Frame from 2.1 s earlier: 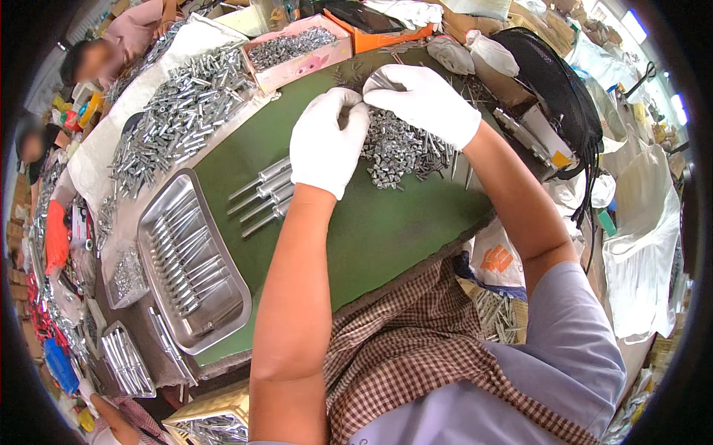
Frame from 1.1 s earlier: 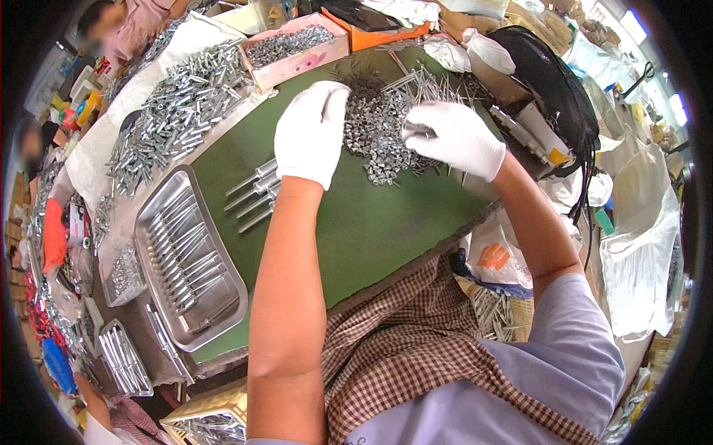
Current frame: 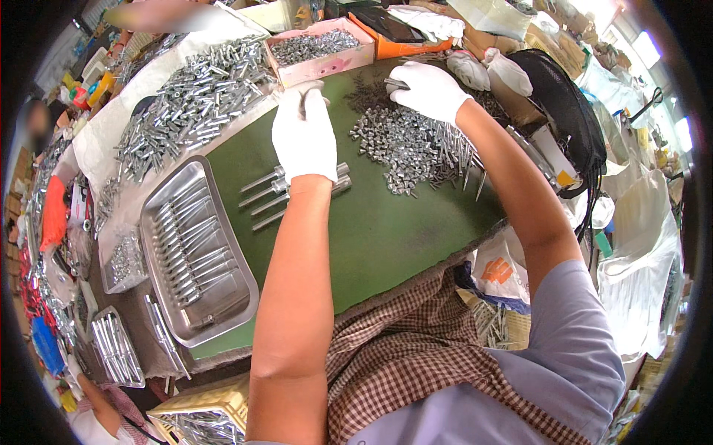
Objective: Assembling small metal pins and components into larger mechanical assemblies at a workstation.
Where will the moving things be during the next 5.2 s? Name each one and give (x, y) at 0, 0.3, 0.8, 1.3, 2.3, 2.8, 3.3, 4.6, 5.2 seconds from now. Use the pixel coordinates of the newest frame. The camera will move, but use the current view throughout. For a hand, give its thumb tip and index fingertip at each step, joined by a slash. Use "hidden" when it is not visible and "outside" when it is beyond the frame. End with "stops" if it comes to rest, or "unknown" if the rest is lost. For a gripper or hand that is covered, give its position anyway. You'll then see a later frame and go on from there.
short metal punch tool: (397, 83) (405, 81) (404, 89) (400, 122) (406, 115) (423, 103) (422, 176) (360, 65) (410, 83)
left hand: (312, 94)/(318, 89) (364, 104)/(362, 91) (373, 99)/(369, 93) (379, 117)/(379, 114) (375, 123)/(370, 119) (386, 117)/(379, 114) (337, 96)/(336, 93) (322, 95)/(323, 90) (382, 105)/(373, 90)
right hand: (395, 94)/(396, 84) (394, 98)/(393, 92) (393, 105)/(387, 110) (402, 130)/(407, 116) (395, 125)/(396, 116) (405, 117)/(403, 107) (420, 181)/(424, 172) (362, 72)/(359, 68) (393, 102)/(389, 95)

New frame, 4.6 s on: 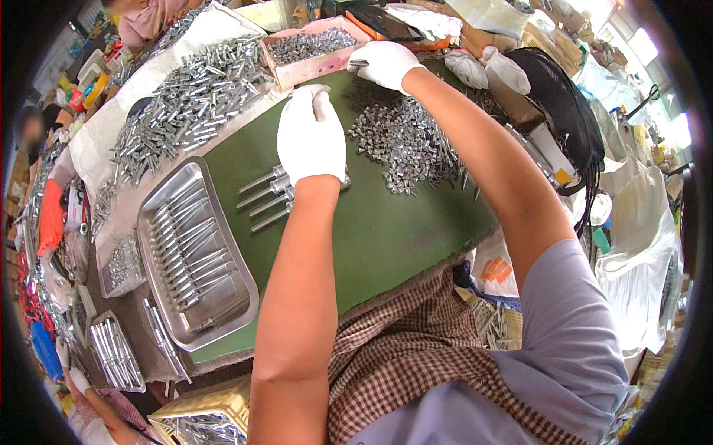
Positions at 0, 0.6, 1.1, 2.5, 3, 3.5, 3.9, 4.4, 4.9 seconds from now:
steel cylinder assembly with thin rod: (287, 209) (287, 209) (287, 209) (287, 209) (287, 209) (287, 209) (317, 195) (329, 206) (405, 264)
short metal punch tool: (358, 65) (409, 82) (440, 131) hidden hidden hidden (435, 217) (466, 215) (445, 231)
left hand: (320, 95)/(321, 90) (381, 105)/(372, 89) (388, 148)/(385, 143) (334, 116)/(330, 111) (341, 110)/(339, 103) (337, 104)/(333, 97) (309, 205)/(301, 188) (321, 212)/(314, 194) (392, 275)/(384, 252)
right hand: (359, 72)/(356, 67) (392, 101)/(388, 94) (424, 139)/(420, 122) (366, 98)/(360, 89) (459, 118)/(448, 110) (442, 196)/(437, 180) (425, 215)/(425, 205) (460, 218)/(451, 204) (433, 241)/(415, 237)

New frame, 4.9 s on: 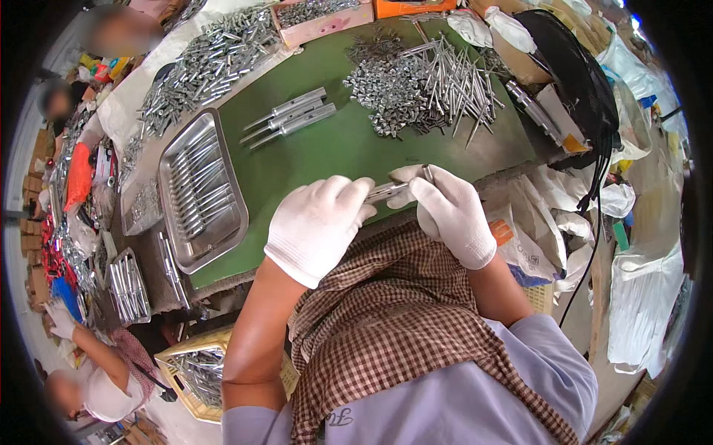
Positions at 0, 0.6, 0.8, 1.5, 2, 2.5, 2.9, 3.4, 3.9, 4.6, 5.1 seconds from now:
steel cylinder assembly with thin rod: (373, 195) (354, 212) (353, 210) (358, 198) (360, 199) (362, 195) (361, 196) (363, 209) (364, 208) (363, 207) (362, 214)
short metal punch tool: (428, 175) (420, 174) (419, 173) (424, 145) (427, 155) (442, 122) (430, 117) (418, 179) (408, 186) hidden hidden
left hand: (371, 212)/(364, 188) (358, 218)/(371, 189) (362, 217)/(370, 191) (369, 200)/(368, 187) (369, 201)/(369, 185) (369, 200)/(370, 188) (369, 200)/(369, 188) (378, 208)/(377, 192) (379, 211)/(378, 192) (380, 209)/(384, 186) (384, 199)/(373, 196)
right hand: (413, 182)/(399, 178) (409, 183)/(409, 196) (406, 180)/(408, 195) (420, 148)/(424, 141) (408, 158)/(414, 150) (431, 132)/(441, 114) (425, 123)/(432, 116) (410, 186)/(409, 174) (407, 189)/(411, 181) (415, 140)/(408, 150) (454, 134)/(426, 175)

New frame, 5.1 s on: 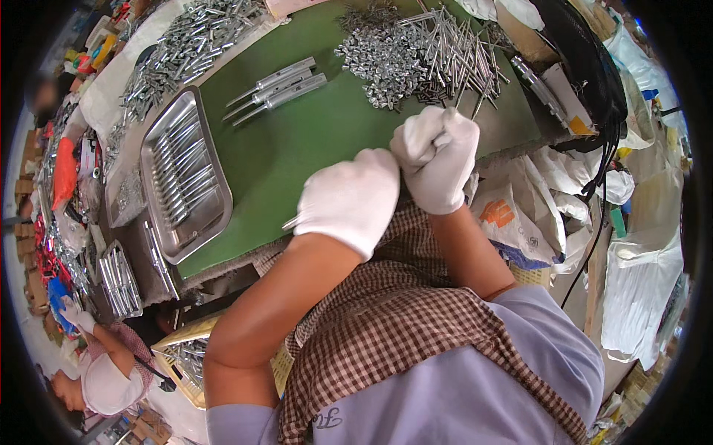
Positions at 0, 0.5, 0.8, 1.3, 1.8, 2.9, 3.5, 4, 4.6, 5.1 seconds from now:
steel cylinder assembly with thin rod: (356, 196) (438, 207) hidden hidden hidden hidden hidden hidden hidden hidden
steel cylinder assembly with thin rod: (281, 98) (281, 98) (287, 100) (386, 173) (370, 185) (408, 122) (409, 111) (410, 112) stops
short metal punch tool: hidden hidden hidden (443, 151) (424, 154) (477, 96) (479, 72) (466, 70) (471, 59) (474, 53)
left hand: (380, 179)/(369, 175) (417, 176)/(409, 126) (306, 101)/(293, 89) (376, 188)/(376, 155) (364, 189)/(380, 166) (430, 87)/(426, 89) (424, 86)/(423, 87) (425, 88)/(426, 90) (430, 99)/(423, 96) (424, 95)/(416, 90)
right hand: (458, 110)/(426, 153) (485, 178)/(481, 173) (527, 225)/(524, 221) (434, 152)/(409, 152) (405, 161)/(413, 175) (461, 93)/(468, 103) (468, 69)/(466, 65) (446, 74)/(444, 76) (456, 62)/(451, 70) (458, 50)/(467, 59)

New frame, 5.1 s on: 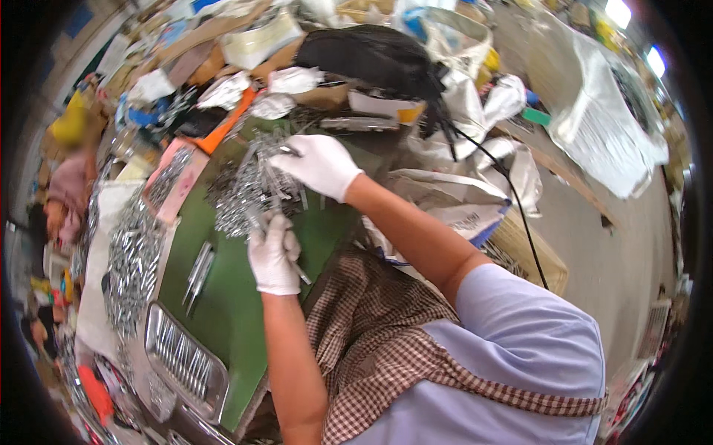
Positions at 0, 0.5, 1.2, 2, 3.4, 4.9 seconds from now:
steel cylinder assembly with thin rod: (274, 239) (278, 246) (298, 330) (296, 389) (282, 371) (286, 326)
short metal punch tool: (289, 151) (283, 188) (276, 258) (206, 373) hidden (297, 280)
slim steel plunger rod: (208, 382) (208, 382) (208, 382) (212, 375) (250, 327) (202, 378)
left hand: (280, 215)/(275, 212) (279, 218)/(282, 209) (297, 336)/(306, 308) (295, 388)/(296, 374) (290, 370)/(270, 355) (294, 331)/(277, 313)
right hand: (274, 163)/(290, 157) (429, 207)/(422, 199) (263, 266)/(255, 264) (213, 378)/(209, 365) (247, 328)/(234, 319) (282, 298)/(292, 300)

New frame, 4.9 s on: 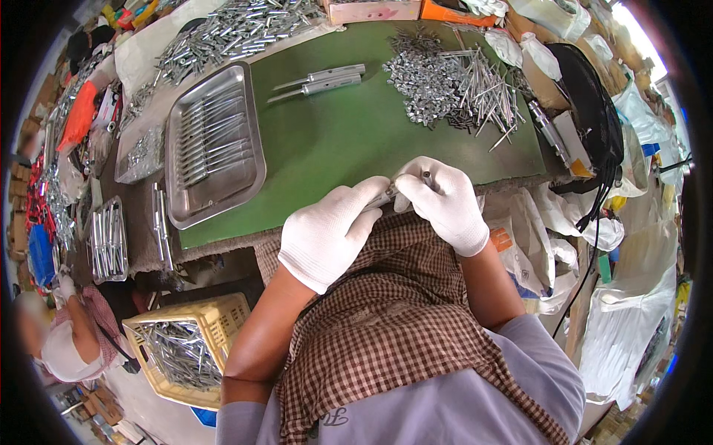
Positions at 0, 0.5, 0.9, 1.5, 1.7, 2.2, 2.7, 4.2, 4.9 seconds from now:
steel cylinder assembly with thin rod: (372, 204) (369, 192) (382, 184) (370, 184) (363, 190) (398, 182) (376, 192) (385, 183) hidden
steel cylinder assembly with thin rod: (316, 88) (316, 88) (316, 88) (316, 88) (316, 88) (316, 88) (316, 88) (316, 88) (343, 100)
short metal punch tool: (428, 178) (471, 142) (428, 101) (426, 172) (439, 136) (443, 155) (446, 176) hidden hidden
left hand: (373, 215)/(380, 185) (370, 199)/(378, 183) (385, 186)/(387, 175) (389, 180)/(389, 169) (383, 184)/(387, 173) (407, 193)/(410, 177) (393, 187)/(397, 175) (405, 187)/(397, 149) (343, 111)/(334, 98)
right hand: (400, 178)/(398, 188) (455, 139)/(450, 131) (429, 102)/(433, 104) (417, 170)/(418, 161) (426, 133)/(425, 124) (457, 148)/(455, 143) (426, 174)/(424, 165) (463, 134)/(443, 139) (507, 232)/(495, 224)

